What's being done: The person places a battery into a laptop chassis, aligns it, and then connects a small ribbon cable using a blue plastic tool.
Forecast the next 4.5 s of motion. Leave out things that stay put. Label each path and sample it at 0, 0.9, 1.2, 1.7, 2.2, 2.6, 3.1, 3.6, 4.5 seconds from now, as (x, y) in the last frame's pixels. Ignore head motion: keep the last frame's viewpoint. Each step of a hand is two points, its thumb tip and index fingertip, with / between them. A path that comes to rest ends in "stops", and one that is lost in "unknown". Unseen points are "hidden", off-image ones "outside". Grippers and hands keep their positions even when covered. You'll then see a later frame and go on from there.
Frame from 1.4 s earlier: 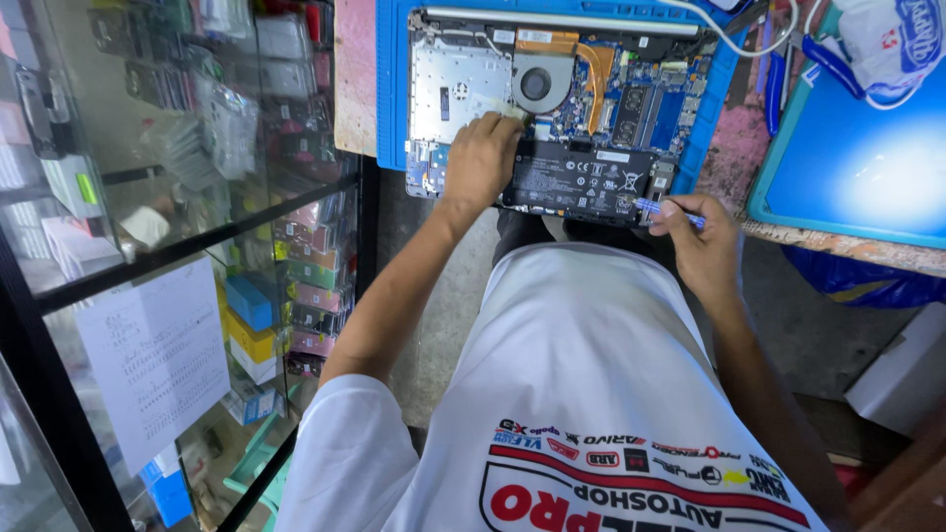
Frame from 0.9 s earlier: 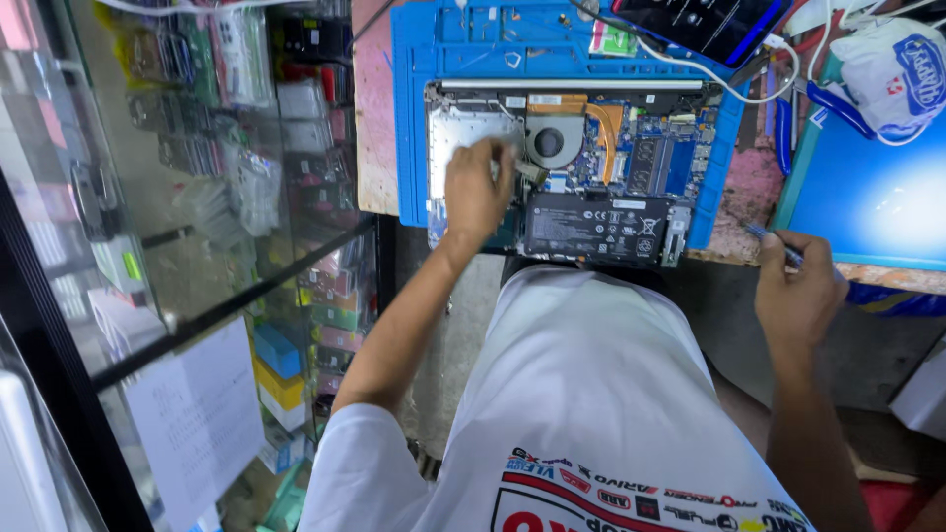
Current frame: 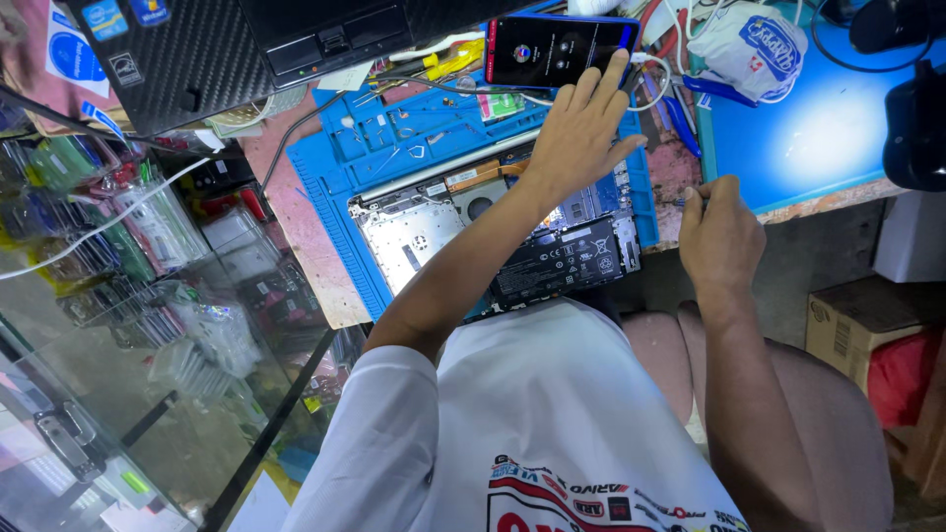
small blue screwdriver: (704, 192) (695, 199) (670, 200) (650, 123) (653, 150) (656, 171) (659, 196) (648, 214) (645, 256)
left hand: (638, 144)/(616, 105) (508, 422)/(511, 401) (468, 264)/(467, 244) (444, 255)/(440, 239) (428, 289)/(425, 275) (376, 254)/(370, 240) (345, 195)/(326, 175) (389, 244)/(339, 240) (488, 302)/(483, 286)
right hand: (688, 193)/(708, 194) (687, 191)/(705, 190) (669, 193)/(678, 171) (632, 134)/(645, 110) (553, 97)/(548, 2) (570, 75)/(575, 8) (633, 182)/(646, 164) (627, 203)/(639, 197) (626, 245)/(634, 229)

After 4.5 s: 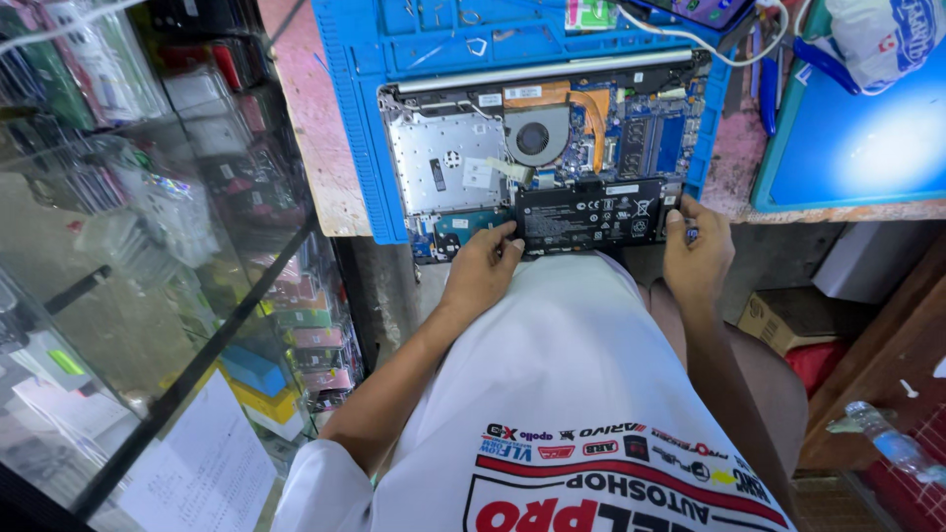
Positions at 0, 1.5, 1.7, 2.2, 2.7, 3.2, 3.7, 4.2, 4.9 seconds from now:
open laptop chassis with battery: (541, 160) (516, 152) (516, 152) (516, 152) (554, 165) (547, 247) (492, 266) (560, 162) (556, 163)
small blue screwdriver: (690, 231) (703, 229) (725, 207) (744, 97) (744, 81) stops
left hand: (520, 244)/(514, 226) (561, 271)/(552, 238) (585, 278)/(560, 241) (497, 254)/(442, 237) (456, 192)/(416, 193) (445, 286)/(441, 283) (401, 355)/(411, 331) (432, 216)/(410, 203) (439, 186)/(378, 152)
right hand: (675, 214)/(688, 199) (697, 235)/(706, 211) (718, 215)/(728, 194) (728, 147)/(751, 114) (723, 129)/(706, 142) (700, 210)/(669, 203) (622, 206)/(602, 204) (713, 134)/(683, 128) (674, 162)/(747, 123)

